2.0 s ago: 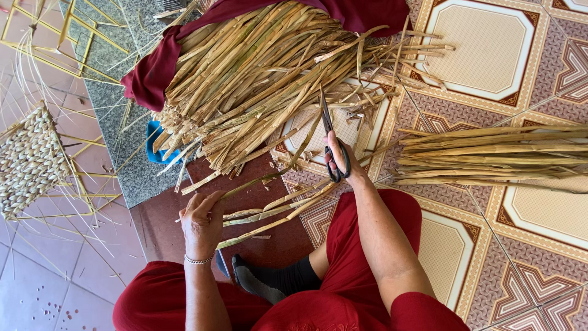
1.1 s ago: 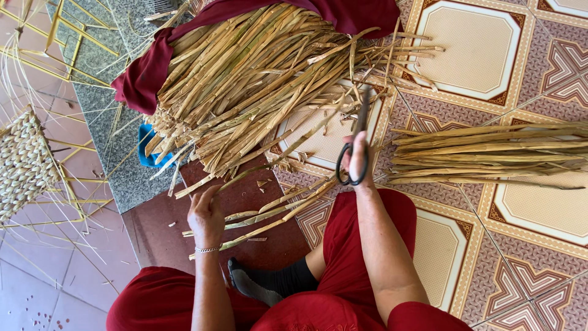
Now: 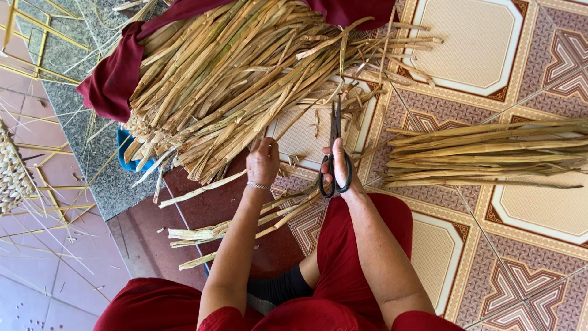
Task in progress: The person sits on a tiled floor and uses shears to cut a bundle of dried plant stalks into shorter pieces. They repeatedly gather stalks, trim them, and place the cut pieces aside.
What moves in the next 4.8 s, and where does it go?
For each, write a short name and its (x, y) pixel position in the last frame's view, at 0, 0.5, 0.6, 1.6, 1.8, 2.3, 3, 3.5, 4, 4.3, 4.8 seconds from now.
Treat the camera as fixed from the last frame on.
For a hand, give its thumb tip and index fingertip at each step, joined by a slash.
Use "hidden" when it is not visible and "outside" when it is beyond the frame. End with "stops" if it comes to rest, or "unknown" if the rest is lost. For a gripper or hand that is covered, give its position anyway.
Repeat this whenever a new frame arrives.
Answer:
black-handled shears: (335, 149) (324, 150) (328, 149) (346, 139) (346, 139) (324, 160) (332, 162) (359, 151) (356, 149) (350, 149) (370, 143)
thin dried stalk: (246, 171) (253, 183) (257, 182) hidden hidden hidden hidden hidden hidden hidden hidden
broad dried stalk: hidden hidden hidden (271, 116) (269, 119) (244, 140) (282, 165) (295, 161) (287, 160) (286, 167) (272, 183)
left hand: (274, 142)/(273, 143) (265, 174)/(263, 168) (269, 176)/(267, 170) (271, 121)/(266, 114) (262, 123)/(260, 118) (230, 175)/(226, 167) (267, 194)/(268, 183) (283, 184)/(286, 176) (271, 187)/(273, 176) (270, 194)/(273, 184) (255, 200)/(254, 190)
right hand: (342, 142)/(322, 153) (330, 147)/(312, 152) (333, 146)/(315, 153) (348, 137)/(333, 138) (348, 137)/(332, 139) (331, 159)/(312, 159) (345, 156)/(319, 158) (375, 146)/(342, 148) (371, 147)/(342, 146) (362, 144)/(335, 147) (386, 136)/(354, 140)

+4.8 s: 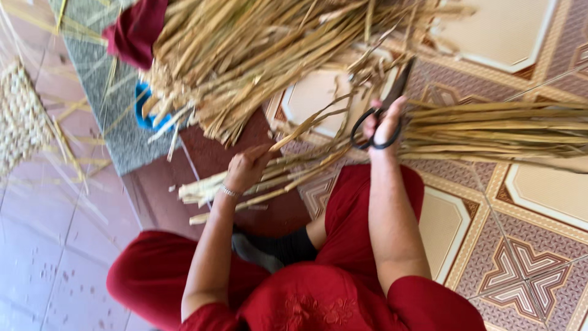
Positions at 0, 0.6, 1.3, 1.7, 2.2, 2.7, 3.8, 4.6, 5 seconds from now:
black-handled shears: (388, 109) (389, 107) (356, 118) (335, 107) (334, 113) (331, 115) (361, 97) (371, 104) (371, 110)
small bunch of dried stalks: (268, 180) (265, 180) (152, 122) (88, 142) (15, 158) (149, 153) (221, 180) (237, 154) (237, 154)
folded pale dried stalk: hidden hidden hidden hidden hidden hidden (275, 173) (288, 154) (295, 118)
left hand: (269, 154)/(268, 145) (279, 183)/(278, 168) (164, 125)/(148, 116) (67, 139)/(42, 127) outside (153, 147)/(118, 127) (185, 195)/(190, 189) (295, 169)/(303, 154) (298, 125)/(295, 126)
right hand: (405, 100)/(372, 105) (411, 100)/(380, 103) (340, 107)/(353, 107) (323, 120)/(339, 112) (324, 128)/(341, 114) (321, 132)/(338, 116) (350, 103)/(359, 99) (364, 106)/(359, 106) (364, 118)/(359, 110)

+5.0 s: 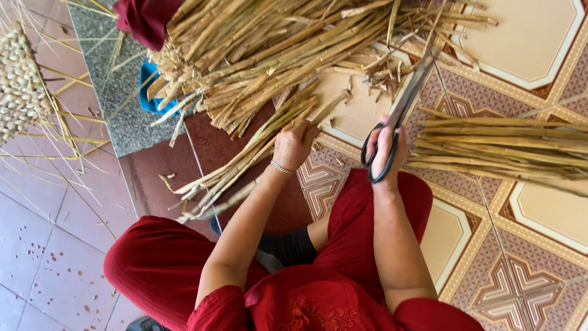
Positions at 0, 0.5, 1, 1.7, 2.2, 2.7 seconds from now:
black-handled shears: (395, 121) (341, 138) (339, 142) (339, 144) (341, 144) (357, 143)
folded pale dried stalk: (312, 121) (316, 119) (320, 124) (314, 122) (315, 122) (295, 118)
left hand: (315, 129)/(311, 129) (312, 126)/(316, 133) (316, 127)/(321, 136) (310, 126)/(315, 131) (312, 126)/(316, 130) (297, 121)/(300, 125)
right hand: (388, 129)/(382, 119) (343, 147)/(335, 135) (343, 152)/(333, 140) (342, 151)/(334, 141) (344, 152)/(333, 150) (356, 147)/(342, 144)

